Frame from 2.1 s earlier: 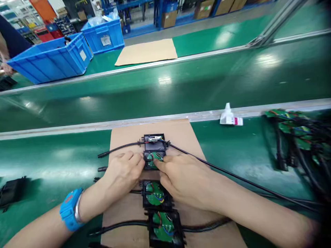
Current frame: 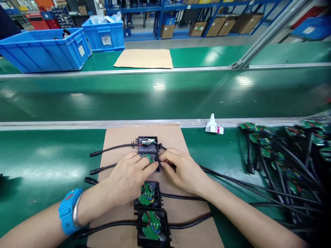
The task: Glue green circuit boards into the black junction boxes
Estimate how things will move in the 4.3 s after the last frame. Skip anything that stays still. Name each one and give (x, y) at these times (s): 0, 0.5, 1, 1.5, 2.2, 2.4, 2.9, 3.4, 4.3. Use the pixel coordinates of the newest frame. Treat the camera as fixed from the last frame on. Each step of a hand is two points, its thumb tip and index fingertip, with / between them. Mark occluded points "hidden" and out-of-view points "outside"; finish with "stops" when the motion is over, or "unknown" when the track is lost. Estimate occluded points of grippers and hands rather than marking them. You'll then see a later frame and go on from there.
left hand: (140, 175)/(157, 165) (139, 176)/(157, 166) (128, 143)/(130, 144) (134, 142)/(134, 143) (134, 140)/(135, 143) (133, 144)/(133, 149) (130, 149)/(133, 151) (140, 151)/(143, 148) (142, 154)/(144, 157)
right hand: (165, 161)/(162, 166) (167, 164)/(163, 169) (175, 149)/(166, 149) (159, 147)/(155, 147) (156, 151)/(153, 154) (156, 154)/(153, 156) (156, 154)/(154, 157) (161, 159)/(151, 155) (161, 145)/(161, 151)

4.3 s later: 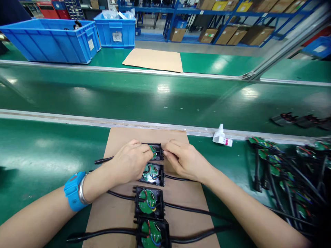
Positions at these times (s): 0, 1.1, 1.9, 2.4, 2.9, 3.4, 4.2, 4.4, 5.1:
bunch of black junction boxes with boards and cables: (149, 201) (149, 201) (149, 201) (149, 201) (150, 171) (141, 165) (108, 94) stops
empty black junction box: hidden hidden hidden hidden hidden hidden hidden outside (27, 180)
left hand: (146, 158)/(148, 162) (145, 158)/(158, 151) (135, 151)/(136, 153) (123, 238)/(124, 211) (109, 190)/(109, 187) unknown
right hand: (168, 152)/(166, 157) (166, 152)/(163, 152) (145, 163)/(143, 154) (176, 234)/(164, 199) (197, 212)/(191, 194) (237, 200)/(223, 184) (168, 84)/(168, 72) (93, 116)/(90, 106) (15, 182)/outside

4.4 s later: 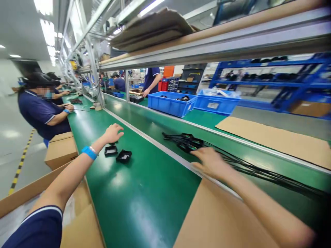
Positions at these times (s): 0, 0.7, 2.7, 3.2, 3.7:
empty black junction box: (124, 156) (133, 171) hidden hidden hidden
white plastic-wrapped part: hidden hidden (57, 187) (65, 179) (102, 174)
left hand: (125, 135)/(125, 130) (114, 155)/(115, 146) outside (79, 173)/(78, 170) (108, 171)/(109, 163)
right hand: (195, 162)/(193, 153) (138, 170)/(131, 168) unknown

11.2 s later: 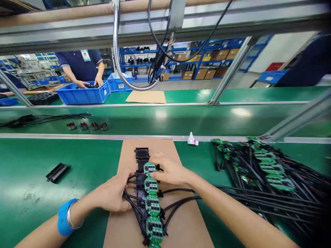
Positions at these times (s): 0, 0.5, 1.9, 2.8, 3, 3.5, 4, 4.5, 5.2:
round green circuit board with cables: (150, 168) (143, 151) stops
round green circuit board with cables: hidden (151, 186) (145, 164) (144, 161) stops
round green circuit board with cables: hidden (152, 202) (152, 202) (152, 206) (147, 179) (143, 175) stops
round green circuit board with cables: hidden (148, 208) (148, 208) (148, 208) (148, 208) (148, 208) (151, 215) (145, 189) (143, 193)
left hand: (128, 201)/(135, 182) (129, 152)/(129, 156) (128, 163)/(126, 165) (134, 197)/(136, 198) (128, 180)/(129, 181) (128, 190)/(132, 184) (131, 207)/(134, 208) (124, 191)/(124, 195) (122, 213)/(125, 216)
right hand: (152, 175)/(150, 171) (156, 150)/(157, 153) (157, 162)/(155, 165) (156, 214)/(159, 206) (156, 186)/(154, 177) (159, 187)/(155, 184) (158, 231)/(160, 223) (162, 186)/(159, 189) (177, 215)/(178, 223)

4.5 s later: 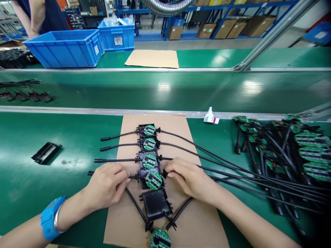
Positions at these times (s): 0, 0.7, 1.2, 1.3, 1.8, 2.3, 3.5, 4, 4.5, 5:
white glue tube: (210, 117) (210, 117) (210, 117) (210, 117) (210, 117) (191, 121) (158, 138) (161, 139) (159, 138) (162, 127)
round green circuit board with cables: (160, 240) (164, 247) (156, 207) (155, 205) (152, 207) stops
left hand: (126, 177)/(126, 180) (124, 203)/(128, 206) (112, 201)/(110, 210) (111, 199)/(108, 208) (115, 195)/(114, 194) (158, 158)/(157, 151) (161, 138)/(158, 147) (166, 146)/(164, 150) (166, 144)/(167, 147) (151, 160)/(156, 157)
right hand: (172, 173)/(168, 175) (191, 207)/(191, 215) (185, 190)/(185, 195) (186, 192)/(186, 198) (191, 181)/(191, 182) (190, 122)/(195, 125) (161, 144)/(166, 149) (167, 145)/(175, 144) (161, 146)/(158, 145) (158, 128)/(162, 131)

